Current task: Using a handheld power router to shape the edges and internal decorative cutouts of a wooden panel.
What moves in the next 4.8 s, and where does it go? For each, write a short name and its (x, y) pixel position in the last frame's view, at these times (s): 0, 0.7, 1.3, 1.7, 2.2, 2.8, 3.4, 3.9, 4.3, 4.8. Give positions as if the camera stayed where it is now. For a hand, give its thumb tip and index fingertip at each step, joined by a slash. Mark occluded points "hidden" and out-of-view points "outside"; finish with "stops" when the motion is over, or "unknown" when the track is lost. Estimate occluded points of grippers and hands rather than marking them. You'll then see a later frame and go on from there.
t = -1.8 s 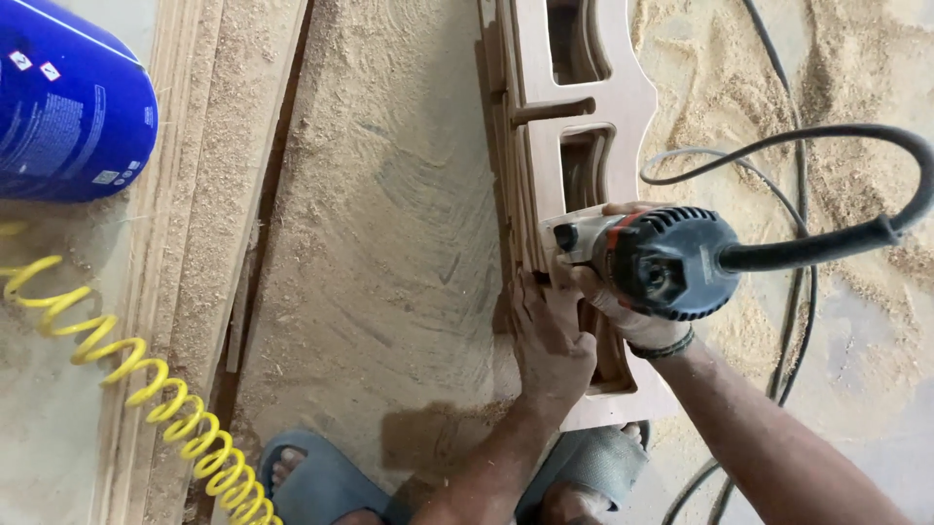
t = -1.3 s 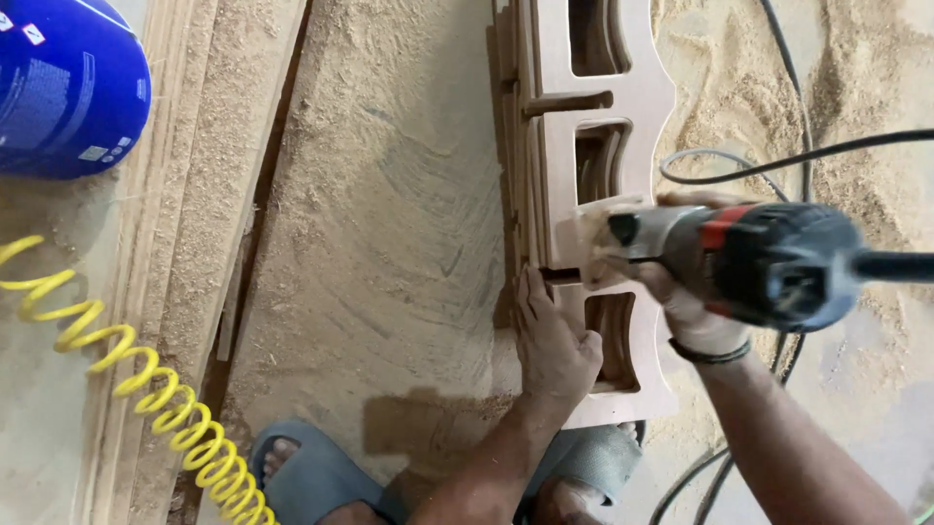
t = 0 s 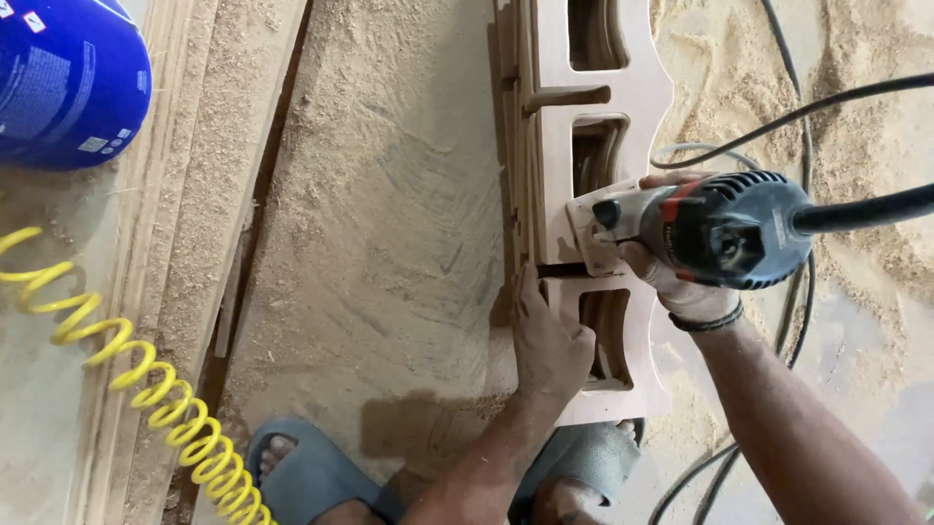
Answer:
handheld power router: (703, 230) (714, 251) (703, 256) (660, 257) (653, 197) (648, 87) (659, 75) (713, 76) (698, 129) (709, 228)
right hand: (611, 244)/(655, 192) (623, 262)/(686, 200) (611, 265)/(671, 206) (570, 271)/(634, 211) (572, 223)/(617, 169) (579, 118)/(624, 68) (591, 98)/(645, 63) (634, 95)/(674, 80) (616, 153)/(682, 120) (616, 240)/(663, 189)

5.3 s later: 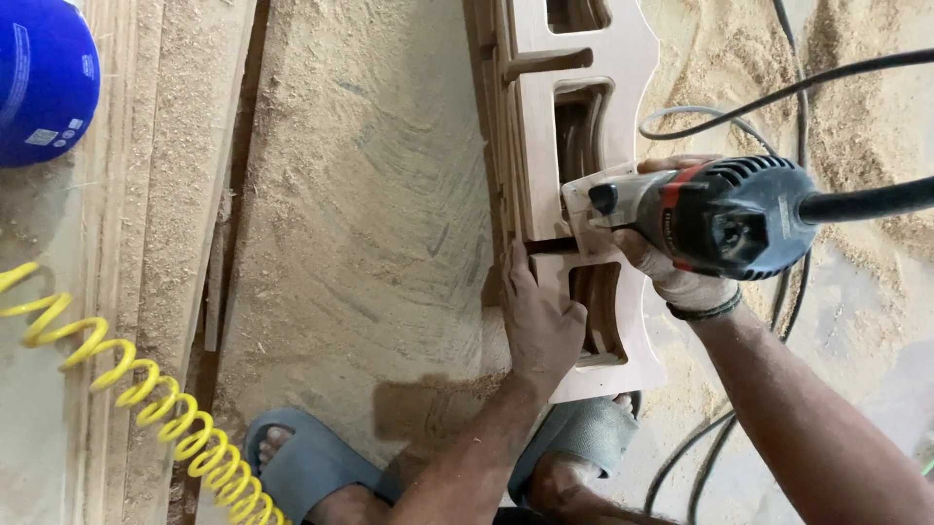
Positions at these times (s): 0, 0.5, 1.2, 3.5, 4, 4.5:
handheld power router: (703, 216) (671, 221) (643, 125) (659, 420) (645, 416) (646, 386)
right hand: (610, 227)/(662, 172) (580, 242)/(636, 178) (577, 183)/(629, 123) (597, 429)/(655, 370) (574, 446)/(646, 374) (573, 399)/(643, 329)

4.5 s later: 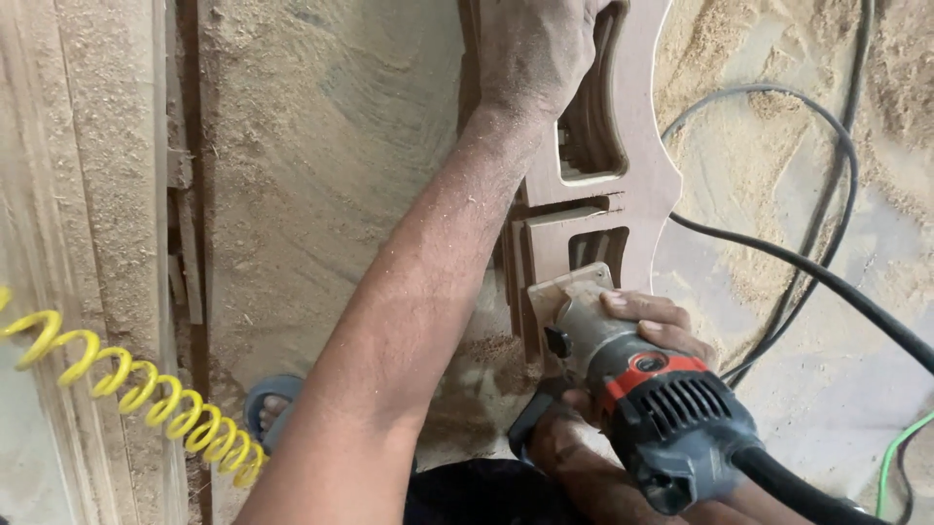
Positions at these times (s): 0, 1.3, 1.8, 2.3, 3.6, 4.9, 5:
handheld power router: (649, 391) (677, 292) (720, 285) (721, 306) (724, 419) (645, 416) (647, 399)
right hand: (567, 400)/(649, 327) (583, 292)/(679, 218) (626, 275)/(729, 214) (622, 301)/(730, 237) (640, 416)/(728, 359) (579, 427)/(649, 360) (587, 408)/(651, 341)

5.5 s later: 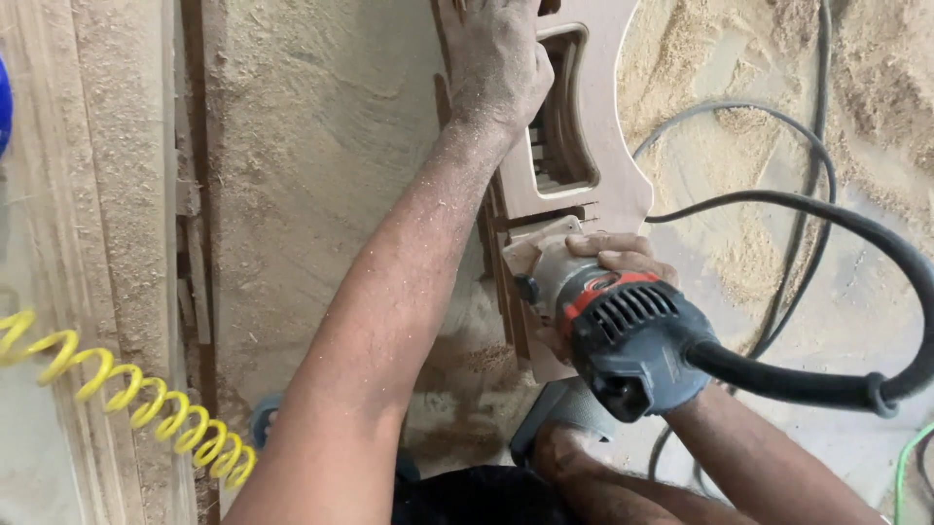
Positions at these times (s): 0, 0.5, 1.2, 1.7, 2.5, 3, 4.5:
handheld power router: (610, 318) (603, 300) (622, 410) (608, 399) (613, 294) (675, 287) (683, 421)
left hand: (519, 49)/(546, 10) (521, 37)/outside (515, 35)/outside (511, 41)/outside (511, 42)/outside (515, 54)/outside (506, 53)/outside
right hand: (544, 340)/(608, 259) (547, 342)/(617, 269) (611, 412)/(619, 358) (574, 383)/(609, 342) (545, 303)/(612, 227) (591, 296)/(671, 224) (614, 422)/(683, 363)

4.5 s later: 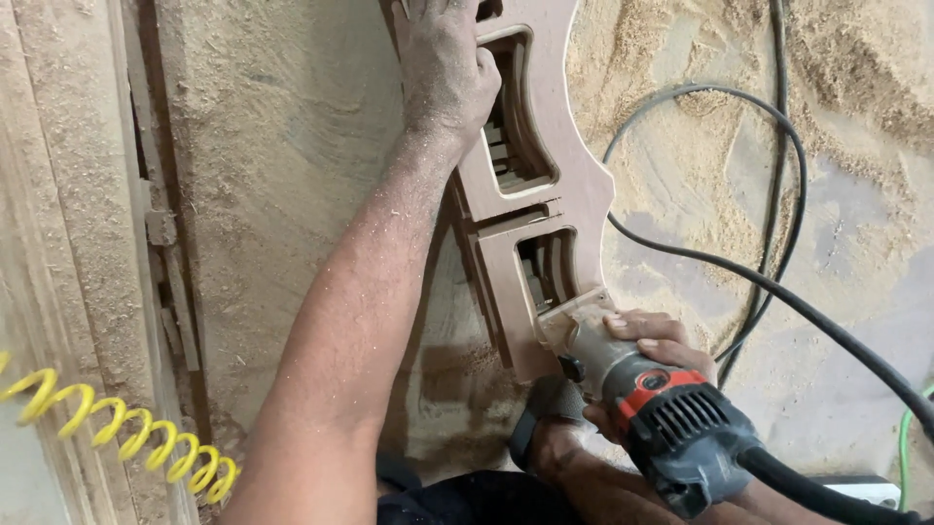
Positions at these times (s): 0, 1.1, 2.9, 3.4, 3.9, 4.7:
handheld power router: (654, 404) (842, 378) hidden hidden (734, 373) (615, 371)
scalloped wooden panel with cutouts: (522, 117) (421, 150) hidden outside (35, 482) (35, 482)
left hand: (457, 56)/outside (388, 139)/(363, 143) unknown
right hand: (589, 411)/(649, 346) (755, 384)/(762, 295) unknown

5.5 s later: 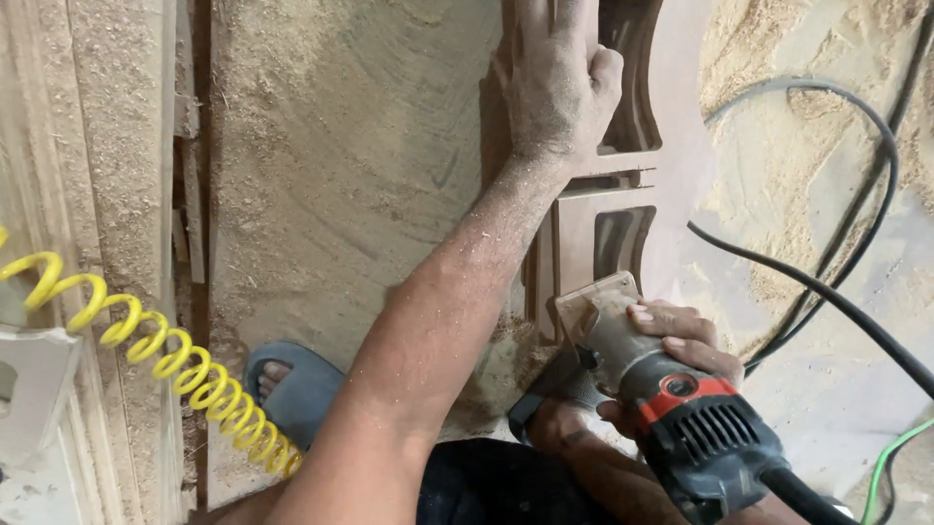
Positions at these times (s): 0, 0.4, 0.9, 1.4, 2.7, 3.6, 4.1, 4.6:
handheld power router: (676, 404) (673, 401) (685, 330) (687, 269) (763, 259) (737, 375) (741, 396) (692, 405)
left hand: (591, 66)/outside (593, 72)/outside (595, 69)/outside (612, 59)/outside (593, 72)/outside (598, 69)/outside (590, 69)/outside (587, 69)/outside
right hand: (603, 412)/(678, 348) (591, 402)/(677, 345) (599, 329)/(684, 258) (595, 274)/(690, 202) (661, 248)/(763, 191) (652, 367)/(743, 310) (655, 387)/(746, 334) (618, 400)/(703, 348)

